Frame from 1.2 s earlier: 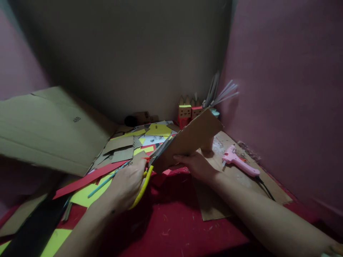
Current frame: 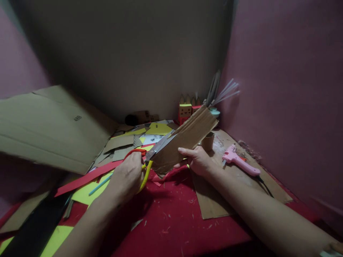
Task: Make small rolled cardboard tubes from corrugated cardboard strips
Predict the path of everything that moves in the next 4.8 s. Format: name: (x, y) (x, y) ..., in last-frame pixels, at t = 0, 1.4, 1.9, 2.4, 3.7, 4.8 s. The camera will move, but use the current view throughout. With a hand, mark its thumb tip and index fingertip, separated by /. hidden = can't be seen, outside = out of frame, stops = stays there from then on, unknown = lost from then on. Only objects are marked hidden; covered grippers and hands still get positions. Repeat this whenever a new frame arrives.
scissors with red and yellow handles: (147, 158) (128, 149) (123, 147) (101, 147) (117, 149) (135, 161)
brown corrugated cardboard strip: (182, 141) (181, 144) (173, 147) (162, 136) (167, 171) (174, 145)
left hand: (144, 165)/(144, 166) (147, 156)/(141, 152) (139, 156)/(137, 151) (118, 140)/(117, 147) (141, 158)/(141, 153) (141, 165)/(134, 169)
right hand: (178, 150)/(175, 146) (180, 147)/(175, 145) (190, 138)/(185, 138) (191, 138)/(193, 131) (182, 190)/(163, 179) (187, 137)/(168, 157)

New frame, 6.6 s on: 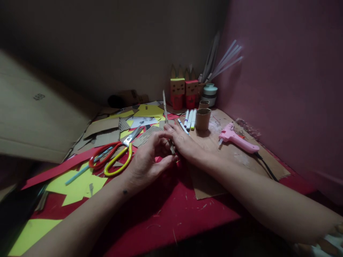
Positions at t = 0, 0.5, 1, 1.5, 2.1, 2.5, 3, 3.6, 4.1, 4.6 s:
brown corrugated cardboard strip: (168, 127) (164, 129) (162, 130) (162, 130) (162, 131) stops
left hand: (176, 158)/(175, 139) (168, 151)/(169, 147) (173, 154)/(173, 135) (167, 154)/(172, 136) (165, 154)/(170, 143) (165, 155)/(171, 141) (164, 156)/(172, 140) (164, 156)/(170, 147) (161, 153)/(169, 142) (166, 153)/(170, 139)
right hand: (164, 124)/(163, 125) (161, 130)/(160, 130) (169, 143)/(158, 129) (171, 151)/(159, 129) (170, 153)/(158, 133) (170, 153)/(162, 131) (170, 154)/(159, 138) (169, 155)/(157, 138) (170, 153)/(159, 132) (170, 152)/(161, 132)

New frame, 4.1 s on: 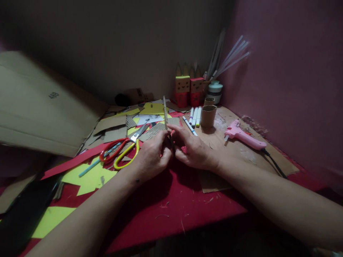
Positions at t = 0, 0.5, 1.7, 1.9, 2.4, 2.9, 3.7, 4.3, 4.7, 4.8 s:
brown corrugated cardboard strip: (167, 127) (167, 127) (167, 127) (167, 126) (167, 127) (165, 125) (168, 121) (177, 117) (163, 109) (165, 108)
left hand: (168, 147)/(175, 137) (173, 147)/(177, 134) (171, 146)/(176, 136) (170, 147)/(176, 137) (171, 146)/(175, 139) (168, 147)/(172, 136) (168, 143)/(166, 128) (171, 139)/(168, 136) (167, 142)/(163, 124) (167, 143)/(163, 124)
right hand: (177, 148)/(166, 127) (177, 147)/(168, 127) (177, 146)/(170, 139) (176, 147)/(170, 141) (177, 146)/(173, 140) (172, 145)/(172, 148) (176, 139)/(179, 145) (170, 145)/(175, 146) (173, 146)/(172, 146) (172, 146)/(170, 147)

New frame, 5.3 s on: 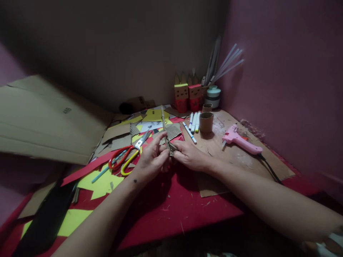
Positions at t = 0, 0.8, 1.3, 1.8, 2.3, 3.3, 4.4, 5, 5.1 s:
brown corrugated cardboard strip: (166, 134) (163, 132) (161, 134) (161, 135) (161, 136) (170, 128) (168, 128) (171, 129) (168, 127)
left hand: (173, 150)/(169, 133) (172, 150)/(169, 133) (171, 152)/(172, 136) (173, 153)/(174, 138) (173, 156)/(174, 137) (174, 148)/(170, 132) (173, 152)/(174, 137) (173, 148)/(175, 141) (170, 146)/(173, 146)
right hand: (173, 153)/(171, 159) (173, 153)/(172, 157) (174, 156)/(171, 159) (174, 157)/(172, 161) (174, 158)/(174, 162) (175, 151)/(176, 156) (176, 144)/(179, 149) (174, 146)/(176, 151) (172, 148)/(173, 152)

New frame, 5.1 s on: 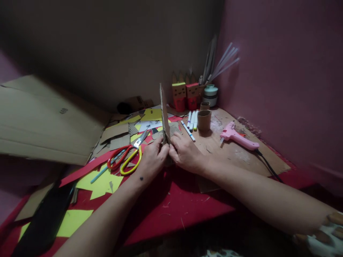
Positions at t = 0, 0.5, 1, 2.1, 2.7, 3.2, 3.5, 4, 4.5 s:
brown corrugated cardboard strip: (166, 125) (166, 120) (169, 125) (170, 122) (171, 125) (167, 128) (168, 128) (164, 123) (166, 105)
left hand: (168, 144)/(171, 144) (166, 148)/(168, 137) (168, 145)/(172, 148) (167, 148)/(167, 152) (166, 145)/(168, 150) (166, 145)/(166, 150) (165, 148)/(168, 148) (160, 146)/(165, 139) (163, 147)/(168, 143)
right hand: (171, 146)/(171, 150) (169, 143)/(174, 148) (177, 140)/(181, 145) (166, 138)/(176, 144) (173, 137)/(180, 144) (169, 137)/(179, 145) (168, 142)/(170, 147) (166, 147)/(170, 150) (169, 148)/(166, 145)

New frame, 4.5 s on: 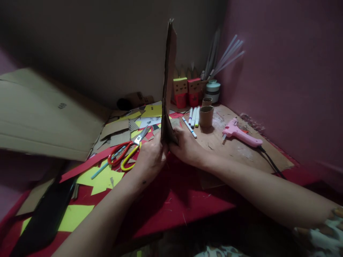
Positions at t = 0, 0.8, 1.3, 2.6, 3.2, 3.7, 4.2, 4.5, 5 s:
brown corrugated cardboard strip: (168, 100) (183, 98) (174, 99) (180, 120) (184, 123) (176, 141) (180, 143) (177, 143) (171, 145)
left hand: (164, 144)/(169, 139) (166, 145)/(172, 136) (163, 143)/(169, 134) (163, 138)/(160, 122) (170, 148)/(179, 131) (170, 149)/(177, 134) (173, 148)/(177, 143) (177, 142)/(175, 136) (169, 144)/(171, 145)
right hand: (171, 144)/(167, 141) (171, 141)/(172, 145) (170, 141)/(169, 140) (172, 142)/(168, 142) (173, 129)/(169, 124) (172, 143)/(166, 137) (177, 147)/(170, 145) (180, 147)/(174, 144) (173, 162)/(171, 165)

